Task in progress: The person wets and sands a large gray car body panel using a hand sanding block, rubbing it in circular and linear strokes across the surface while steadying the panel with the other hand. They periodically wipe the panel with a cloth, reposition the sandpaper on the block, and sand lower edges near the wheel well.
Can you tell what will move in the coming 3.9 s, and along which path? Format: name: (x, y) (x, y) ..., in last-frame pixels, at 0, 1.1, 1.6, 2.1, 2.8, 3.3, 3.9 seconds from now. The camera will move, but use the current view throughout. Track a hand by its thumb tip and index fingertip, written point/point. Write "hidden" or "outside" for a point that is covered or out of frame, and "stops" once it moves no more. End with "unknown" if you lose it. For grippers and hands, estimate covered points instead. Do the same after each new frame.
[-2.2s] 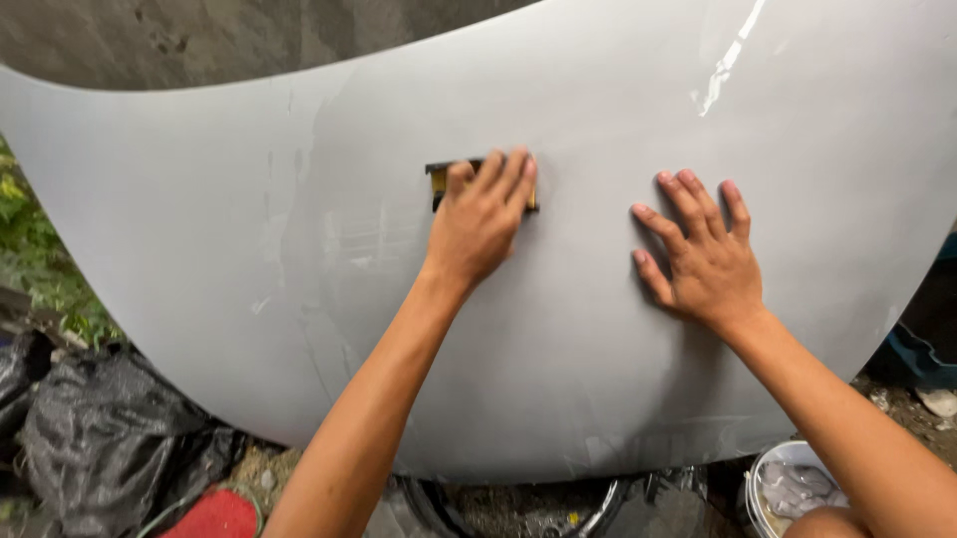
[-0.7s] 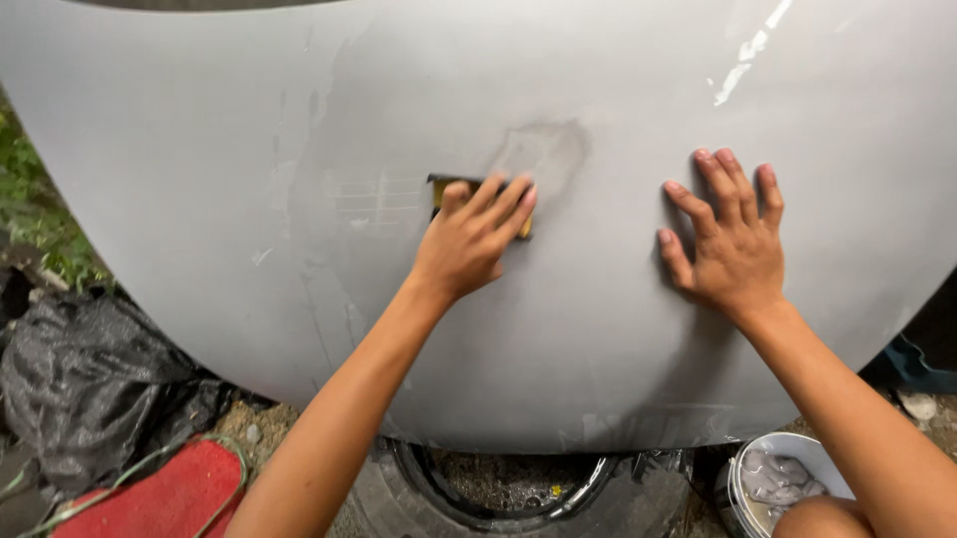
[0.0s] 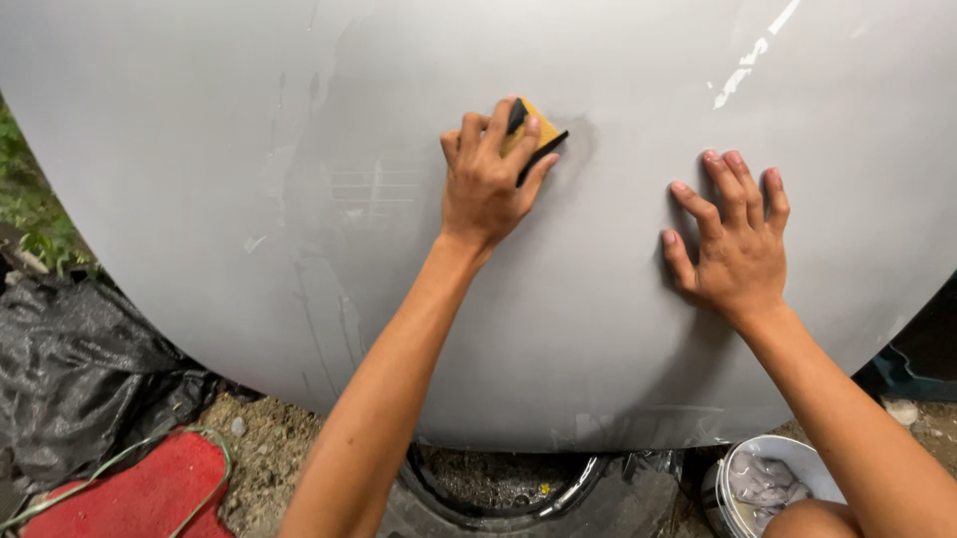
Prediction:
yellow sanding block with black sandpaper: (520, 140) (528, 114) (585, 198) (516, 158) (409, 167) (539, 293) (437, 213)
left hand: (555, 160)/(538, 122) (608, 175)/(601, 144) (599, 198)/(609, 169) (543, 185)/(545, 158) (460, 178)/(438, 154) (547, 299)/(561, 285) (466, 222)/(435, 201)
right hand: (671, 228)/(680, 184) (682, 226)/(694, 182) (684, 225)/(696, 181) (688, 223)/(701, 178) (698, 227)/(713, 184) (710, 222)/(733, 169) (755, 206)/(796, 155)

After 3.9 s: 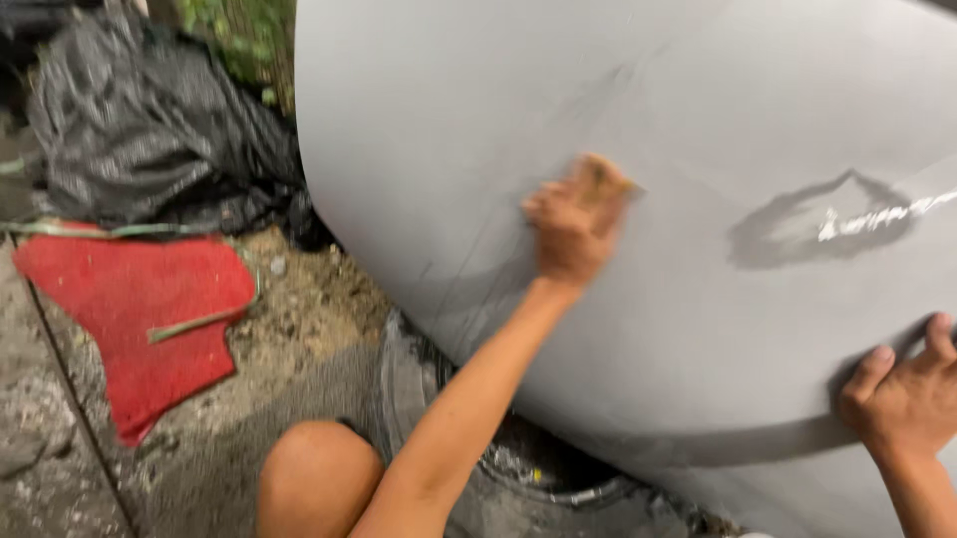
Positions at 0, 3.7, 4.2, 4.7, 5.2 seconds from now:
yellow sanding block with black sandpaper: (598, 191) (595, 336) (427, 231) (694, 341) (536, 161)
left hand: (616, 215)/(608, 180) (615, 351)/(598, 331) (461, 218)/(428, 204) (721, 358)/(729, 332) (571, 167)/(553, 135)

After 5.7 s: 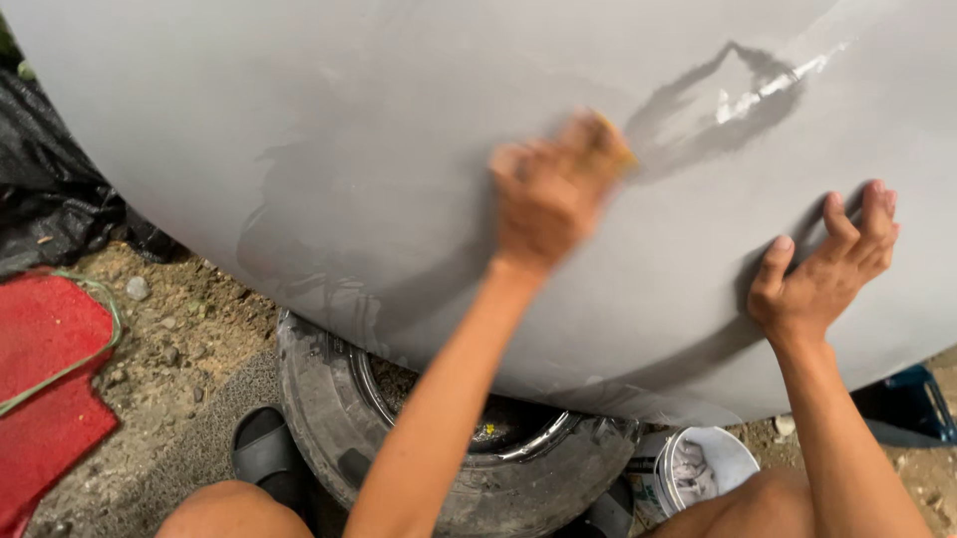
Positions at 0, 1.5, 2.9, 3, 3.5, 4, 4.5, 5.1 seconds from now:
yellow sanding block with black sandpaper: (589, 158) (421, 89) (454, 378) (484, 386) (401, 358) (492, 397) (384, 355) (506, 393)
left hand: (601, 174)/(609, 138) (476, 95)/(452, 51) (457, 369)/(423, 371) (473, 374)/(435, 373) (395, 348)/(359, 350) (472, 384)/(458, 387) (355, 349)/(377, 345) (477, 382)/(496, 381)
right hand: (780, 233)/(830, 201) (763, 239)/(811, 200) (768, 233)/(815, 194) (766, 235)/(811, 196) (749, 228)/(792, 196) (734, 229)/(779, 192) (726, 229)/(769, 192) (738, 229)/(786, 191)

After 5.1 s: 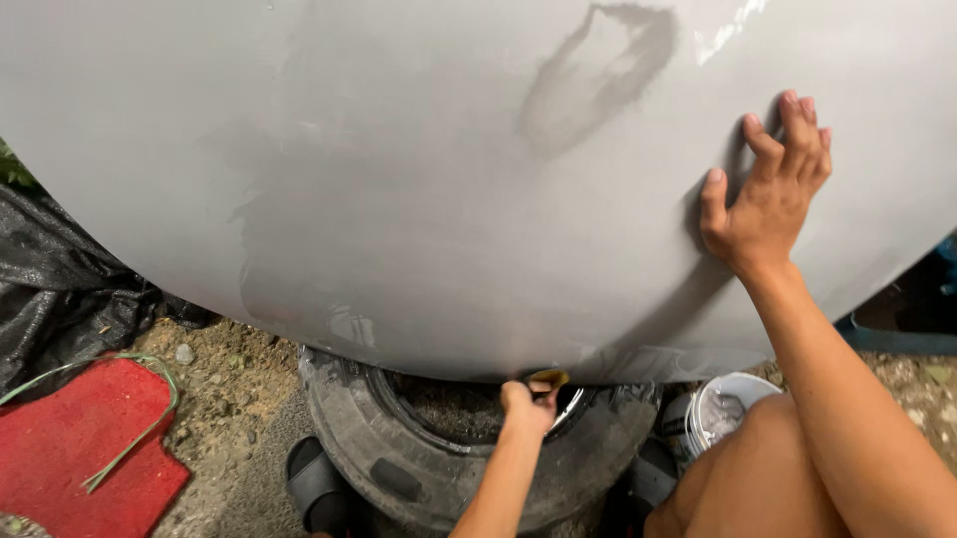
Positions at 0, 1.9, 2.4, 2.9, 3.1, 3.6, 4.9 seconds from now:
yellow sanding block with black sandpaper: (543, 383) (495, 397) (563, 407) (542, 384) (535, 397) (542, 373) (563, 360)
left hand: (511, 378)/(530, 374) (481, 396)/(498, 384) (532, 397)/(546, 398) (523, 382)/(518, 377) (525, 392)/(521, 388) (525, 387)/(516, 381) (466, 226)/(446, 177)

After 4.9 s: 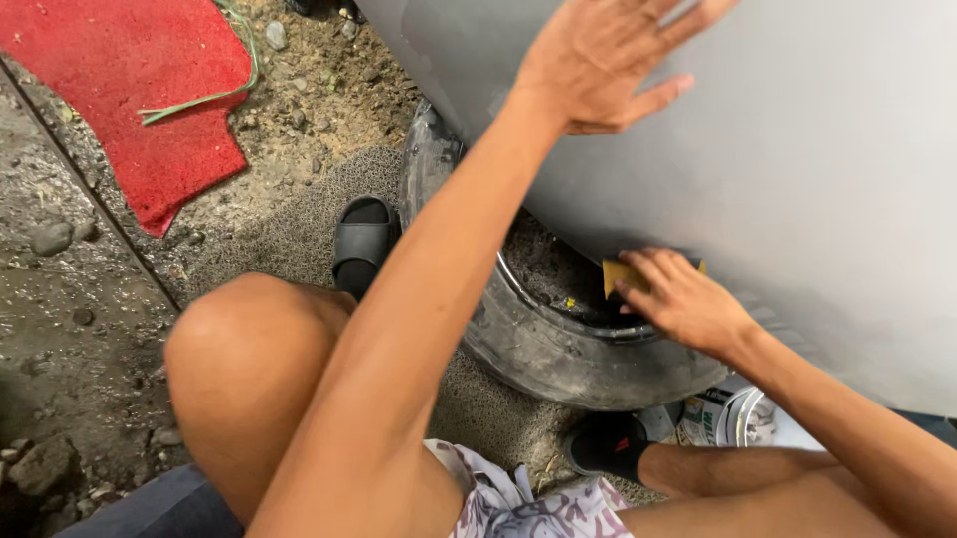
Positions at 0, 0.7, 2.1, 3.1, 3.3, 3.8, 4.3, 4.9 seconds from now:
yellow sanding block with black sandpaper: (650, 278) (647, 309) (597, 251) (684, 289) (780, 214) (790, 140) (847, 151) (898, 124)
left hand: (683, 74)/outside (685, 102)/(752, 30) (688, 105)/(753, 34) (593, 82)/(618, 9) unknown
right hand: (637, 310)/(623, 276) (650, 347)/(656, 333) (596, 288)/(586, 264) (669, 313)/(657, 295) (750, 241)/(758, 223) (737, 166)/(790, 126) (795, 185)/(841, 161) (843, 141)/(884, 142)

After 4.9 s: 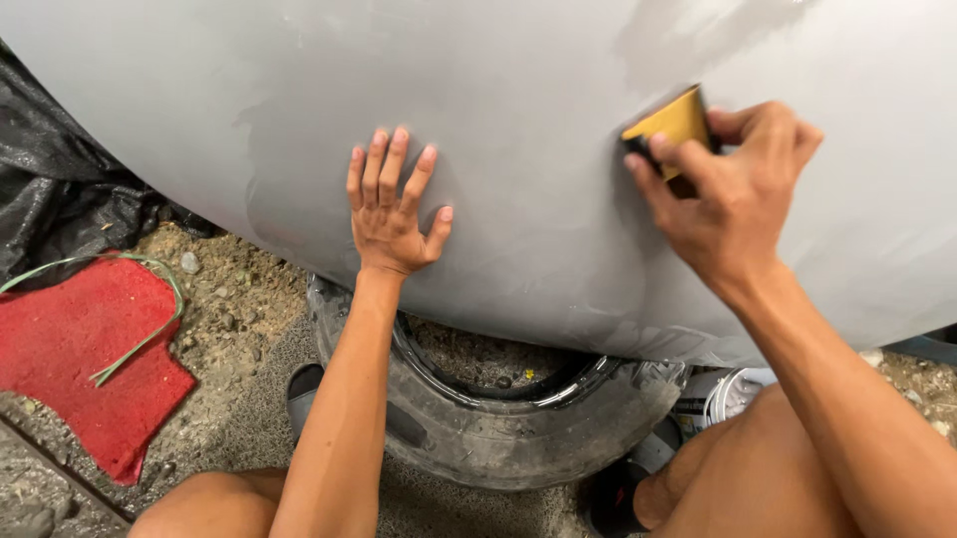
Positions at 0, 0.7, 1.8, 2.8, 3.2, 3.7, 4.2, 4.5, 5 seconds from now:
yellow sanding block with black sandpaper: (673, 138) (655, 159) (673, 153) (632, 174) (761, 122) (544, 245) (697, 199) stops
left hand: (446, 203)/(430, 151) (451, 206)/(436, 151) (460, 205)/(446, 150) (465, 202)/(452, 146) (463, 203)/(450, 148) (449, 198)/(433, 145) (618, 155)/(510, 33) (600, 150)/(500, 35) (585, 153)/(499, 33)
right hand: (644, 164)/(671, 154) (650, 183)/(658, 179) (665, 184)/(677, 185) (614, 206)/(641, 208) (722, 167)/(748, 163) (542, 270)/(545, 260) (674, 231)/(692, 219) (666, 231)/(683, 219) (666, 233)/(685, 222)

